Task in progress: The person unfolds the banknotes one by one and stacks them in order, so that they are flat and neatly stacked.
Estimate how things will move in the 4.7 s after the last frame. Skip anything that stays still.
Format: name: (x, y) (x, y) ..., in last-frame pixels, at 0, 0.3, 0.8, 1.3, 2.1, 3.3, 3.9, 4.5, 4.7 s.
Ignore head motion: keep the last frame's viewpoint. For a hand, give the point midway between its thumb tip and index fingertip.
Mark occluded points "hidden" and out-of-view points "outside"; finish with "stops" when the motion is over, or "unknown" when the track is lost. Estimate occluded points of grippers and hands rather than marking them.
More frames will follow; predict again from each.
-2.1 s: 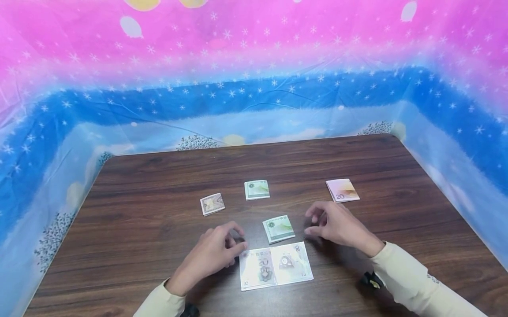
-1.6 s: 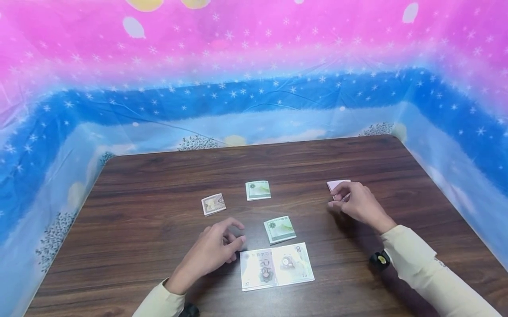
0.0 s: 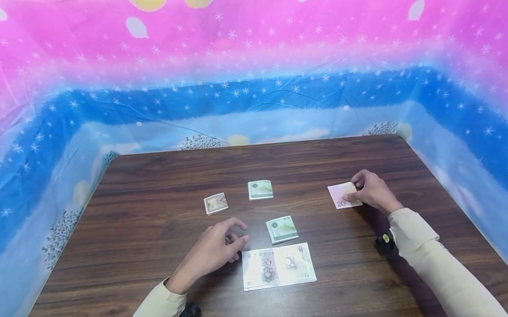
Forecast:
pink 20-yuan banknote: (344, 195) (341, 198) (324, 199) (298, 210) (271, 225) (266, 221) (270, 228) (274, 230) (275, 231)
left hand: (245, 230) (246, 231) (248, 227) (254, 218) (255, 219) (261, 216) (259, 218) (252, 218) (249, 220)
right hand: (339, 188) (338, 187) (321, 187) (299, 198) (275, 211) (261, 222) (271, 223) (280, 223) (282, 223)

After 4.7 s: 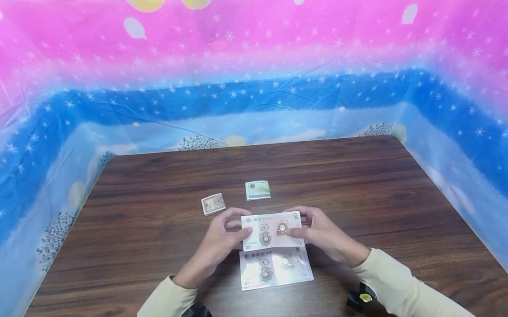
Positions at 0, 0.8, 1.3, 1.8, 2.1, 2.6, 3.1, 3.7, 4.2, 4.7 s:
pink 20-yuan banknote: (272, 231) (275, 245) (275, 259) (276, 264) stops
left hand: (247, 220) (247, 235) (248, 249) (248, 254) (248, 253) (245, 240) (243, 236) (243, 236) (242, 228) (250, 219)
right hand: (279, 222) (285, 232) (285, 246) (286, 248) (287, 246) (286, 227) (280, 222) (280, 221) (282, 214) (277, 214)

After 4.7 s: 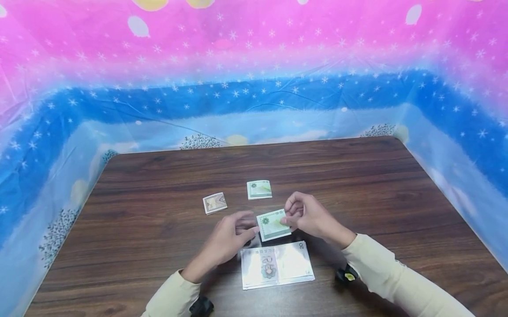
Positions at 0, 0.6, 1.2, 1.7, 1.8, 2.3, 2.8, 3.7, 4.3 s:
green 2-yuan banknote: (274, 225) (269, 223) (267, 220) (267, 225) (268, 225) (273, 229) (275, 247) (275, 263) (275, 263)
left hand: (252, 218) (253, 215) (260, 214) (255, 215) (253, 215) (250, 220) (253, 241) (250, 248) (253, 202)
right hand: (279, 214) (270, 217) (261, 222) (268, 223) (272, 222) (278, 222) (283, 235) (283, 247) (271, 198)

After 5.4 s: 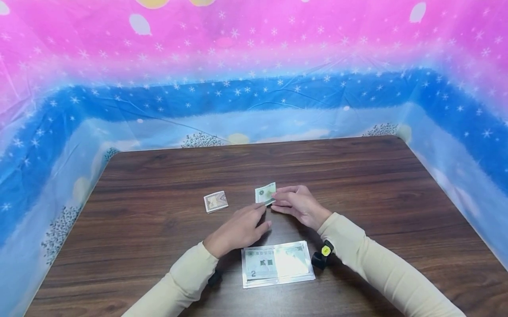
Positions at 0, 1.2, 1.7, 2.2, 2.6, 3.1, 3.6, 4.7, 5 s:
green 2-yuan banknote: (266, 194) (265, 213) (267, 219) (269, 226) (273, 224) (278, 245) (278, 263) stops
small brown banknote: (216, 202) (216, 202) (216, 202) (216, 202) (216, 202) (216, 202) (216, 202) (217, 201) (230, 203)
left hand: (264, 210) (258, 205) (262, 211) (262, 216) (257, 216) (257, 238) (258, 254) (223, 211) (235, 214)
right hand: (269, 192) (265, 214) (263, 220) (270, 222) (280, 220) (288, 235) (287, 251) (280, 209) (275, 203)

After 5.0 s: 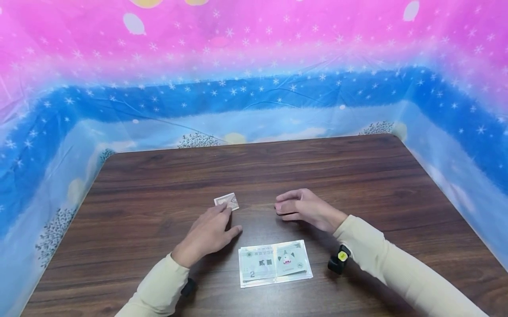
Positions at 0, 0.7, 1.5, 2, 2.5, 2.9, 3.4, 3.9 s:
small brown banknote: (226, 203) (253, 206) (265, 205) (263, 205) (260, 207) (260, 207) (265, 211) (266, 219)
left hand: (232, 214) (256, 217) (265, 213) (248, 198) (253, 200) (256, 202) (253, 204) (247, 213)
right hand: (272, 202) (264, 199) (266, 199) (265, 200) (258, 204) (255, 208) (267, 209) (275, 212)

